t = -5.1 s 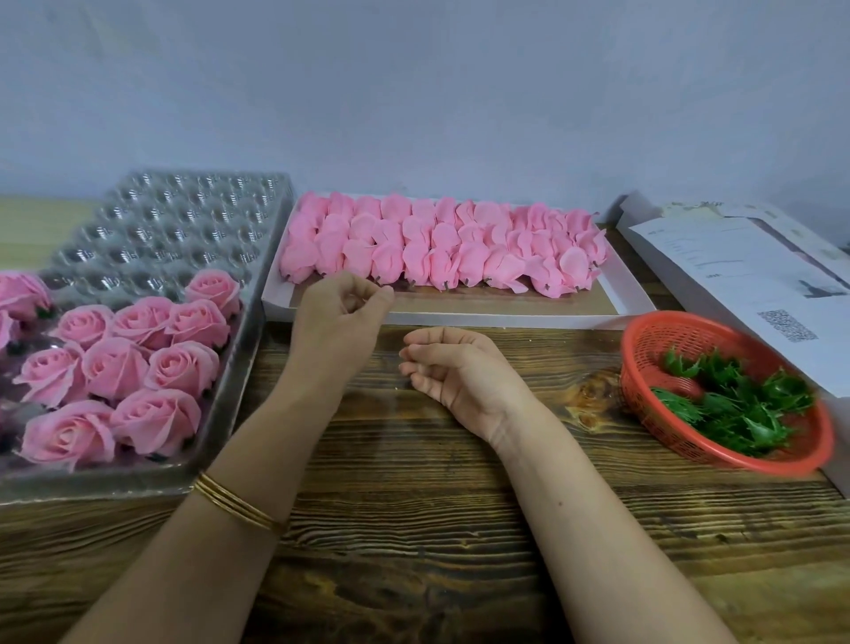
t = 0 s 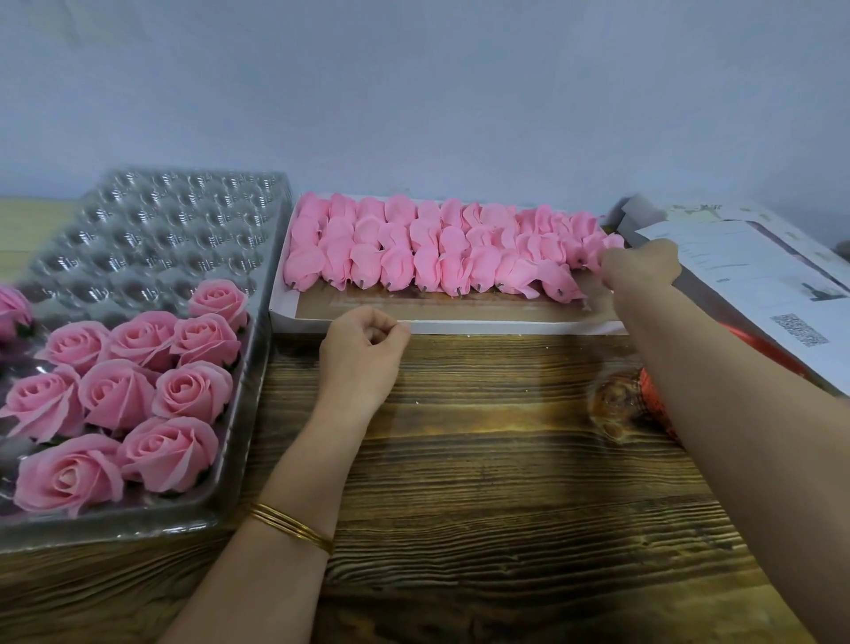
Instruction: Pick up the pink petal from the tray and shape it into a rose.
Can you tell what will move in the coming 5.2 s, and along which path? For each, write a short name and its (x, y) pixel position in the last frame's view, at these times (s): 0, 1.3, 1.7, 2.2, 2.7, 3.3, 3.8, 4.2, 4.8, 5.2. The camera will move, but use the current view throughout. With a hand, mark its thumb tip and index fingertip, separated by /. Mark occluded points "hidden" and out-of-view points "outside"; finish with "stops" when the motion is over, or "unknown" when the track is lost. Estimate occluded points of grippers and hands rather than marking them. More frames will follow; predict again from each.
pink soap rose: (607, 250) (411, 314) (413, 329) (417, 338) (420, 334) (415, 330) (424, 341) (432, 354) stops
left hand: (403, 321)/(405, 330) (457, 330)/(464, 313) (480, 360)/(467, 329) (476, 373)/(472, 362) (477, 364)/(471, 343) (484, 350)/(463, 345) (477, 392)/(473, 368) (483, 401)/(481, 377) (491, 410)/(479, 376) (488, 407)/(478, 388)
right hand: (610, 239)/(628, 250) (426, 328)/(417, 321) (431, 348)/(406, 325) (430, 369)/(401, 335) (438, 354)/(406, 338) (458, 355)/(450, 344) (467, 344)/(446, 329) (453, 361)/(418, 340) (454, 363)/(426, 343) (445, 354)/(448, 358)

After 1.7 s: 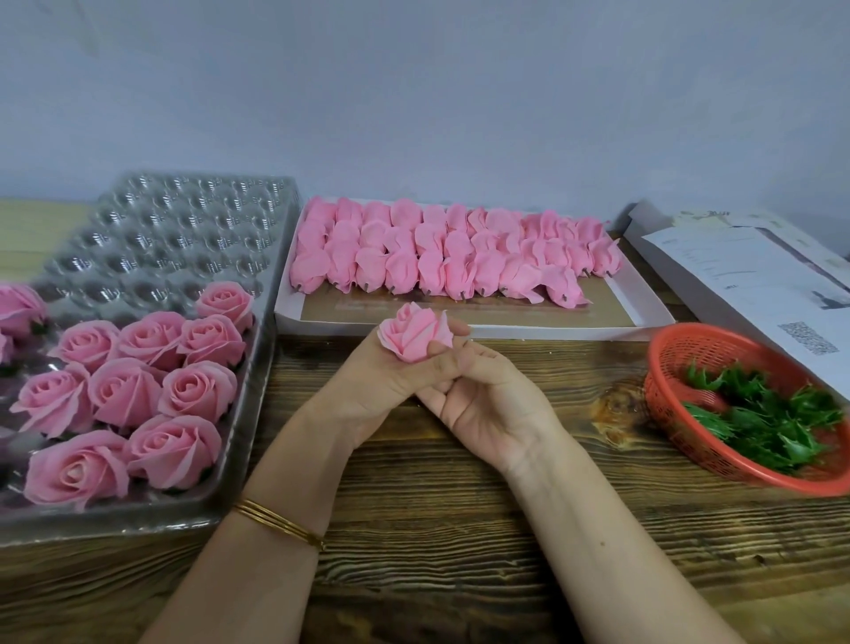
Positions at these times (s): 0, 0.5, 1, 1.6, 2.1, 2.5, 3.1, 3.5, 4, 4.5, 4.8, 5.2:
pink soap rose: (414, 332) (419, 341) (422, 337) (416, 333) (425, 345) (434, 357) (437, 365) (435, 361) (405, 329) (402, 325) (405, 328) (406, 331)
left hand: (480, 363)/(468, 333) (476, 377)/(473, 366) (477, 368)/(472, 347) (484, 354)/(464, 349) (477, 396)/(474, 372) (483, 405)/(482, 381) (490, 414)/(480, 380) (488, 411)/(478, 391) (472, 350)/(451, 339) (454, 336)/(447, 327) (466, 341)/(456, 341) (458, 340)/(456, 333)
right hand: (432, 352)/(409, 329) (431, 372)/(403, 338) (439, 357)/(409, 341) (459, 358)/(451, 347) (468, 348)/(448, 332) (455, 364)/(419, 343) (455, 366)/(428, 346) (446, 358)/(449, 362) (458, 364)/(455, 330) (400, 373)/(436, 315) (398, 370)/(430, 323) (400, 375)/(422, 327)

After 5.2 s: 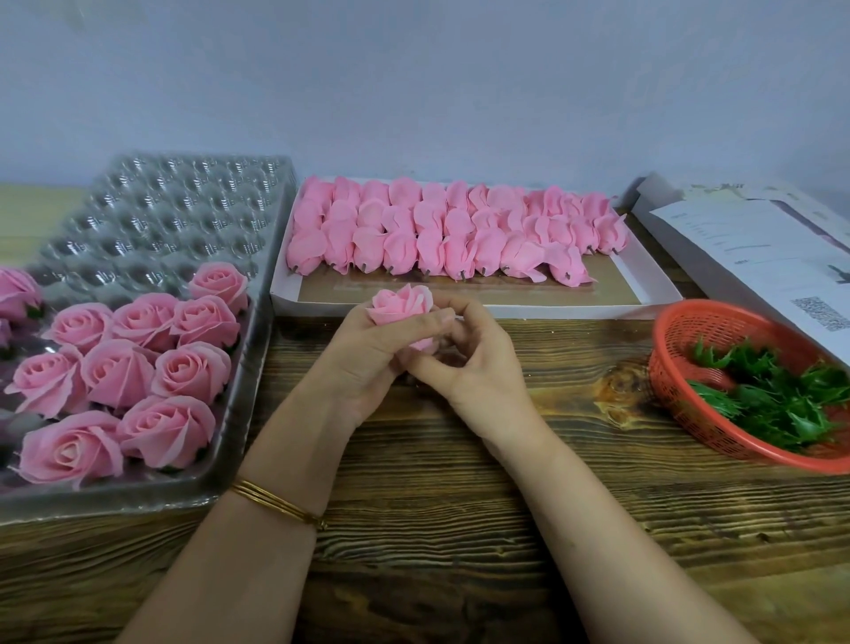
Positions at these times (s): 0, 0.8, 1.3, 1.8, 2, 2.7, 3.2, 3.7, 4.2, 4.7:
pink soap rose: (402, 309) (399, 309) (403, 309) (408, 313) (409, 312) (406, 323) (399, 316) (399, 314) (392, 308) (418, 328)
left hand: (455, 318)/(453, 311) (453, 317)/(437, 311) (466, 322)/(445, 318) (459, 321)/(464, 317) (459, 331)/(459, 323) (458, 335)/(463, 340) (453, 309)/(457, 307) (449, 306)/(459, 310) (448, 315)/(429, 314) (455, 362)/(425, 347)
right hand: (397, 355)/(419, 306) (405, 355)/(423, 316) (396, 355)/(424, 302) (399, 361)/(429, 300) (405, 359)/(433, 301) (406, 367)/(411, 307) (400, 366)/(419, 312) (400, 354)/(416, 311) (430, 342)/(435, 309) (433, 329)/(439, 348)

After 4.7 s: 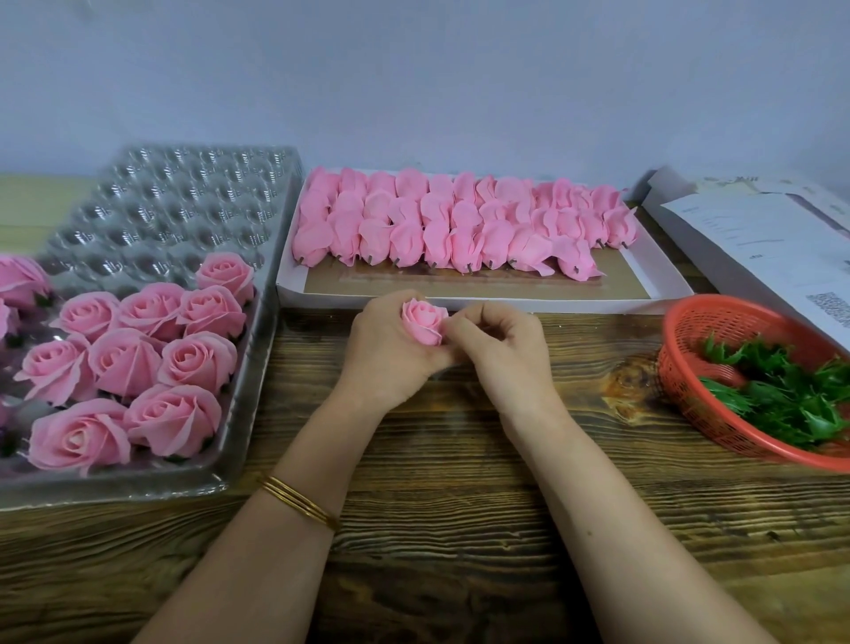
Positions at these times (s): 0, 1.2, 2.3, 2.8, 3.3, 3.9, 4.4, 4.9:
pink soap rose: (424, 320) (400, 306) (412, 307) (408, 303) (414, 305) (406, 298) (426, 316) (427, 322)
left hand: (460, 355)/(431, 340) (479, 319)/(430, 324) (454, 292)/(463, 301) (458, 301)/(460, 301) (459, 308)/(457, 316) (464, 305)/(451, 312) (470, 331)/(474, 318) (472, 335)/(475, 321)
right hand: (439, 321)/(445, 340) (460, 324)/(456, 310) (391, 351)/(413, 317) (399, 350)/(411, 327) (391, 351)/(421, 318) (405, 346)/(403, 334) (433, 300)/(449, 300) (436, 310)/(445, 304)

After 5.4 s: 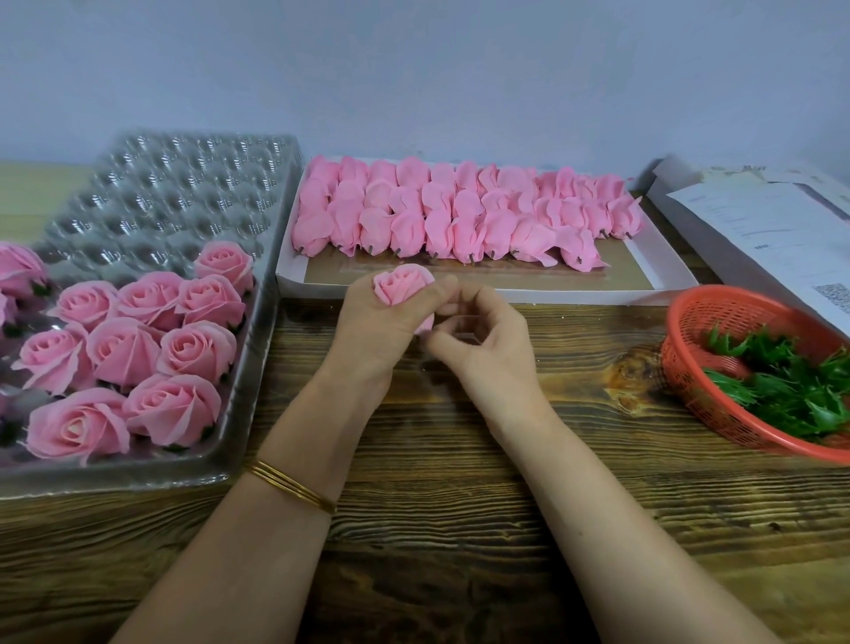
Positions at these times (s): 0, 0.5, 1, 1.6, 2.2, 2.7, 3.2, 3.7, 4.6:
pink soap rose: (404, 288) (411, 291) (412, 291) (409, 287) (414, 291) (419, 291) (408, 292) (409, 295) (425, 308)
left hand: (452, 286)/(440, 293) (466, 293)/(446, 299) (459, 303)/(464, 310) (464, 298)/(456, 309) (464, 301)/(461, 310) (462, 317)/(469, 315) (473, 298)/(464, 306) (472, 334)/(458, 330) (466, 325)/(455, 307)
right hand: (420, 336)/(429, 301) (407, 336)/(421, 327) (402, 330)/(406, 334) (403, 336)/(410, 324) (406, 339)/(413, 306) (411, 339)/(407, 322) (398, 349)/(408, 329) (405, 357)/(401, 336) (448, 299)/(448, 295)

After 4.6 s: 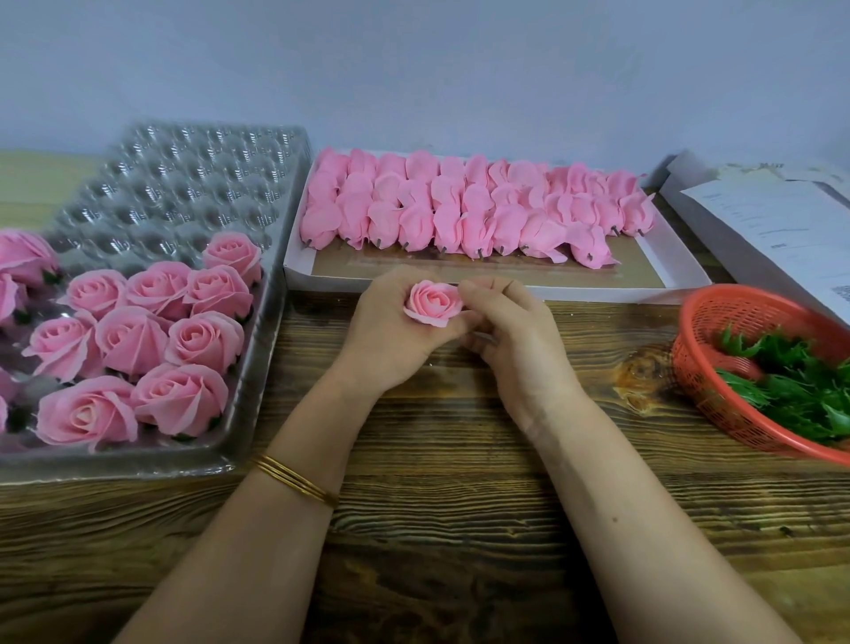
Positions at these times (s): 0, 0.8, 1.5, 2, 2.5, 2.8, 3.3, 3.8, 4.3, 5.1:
left hand: (475, 320)/(464, 302) (470, 335)/(468, 321) (486, 299)/(462, 305) (488, 312)/(482, 311) (484, 294)/(485, 289) (478, 294)/(469, 310) (490, 290)/(484, 299) (484, 306)/(476, 303) (477, 291)/(451, 305) (484, 320)/(500, 320)
right hand: (457, 293)/(457, 290) (430, 316)/(452, 291) (418, 344)/(428, 302) (425, 347)/(424, 317) (419, 341)/(426, 290) (413, 338)/(427, 287) (418, 345)/(420, 298) (423, 344)/(423, 312) (466, 312)/(456, 297) (440, 306)/(447, 294)

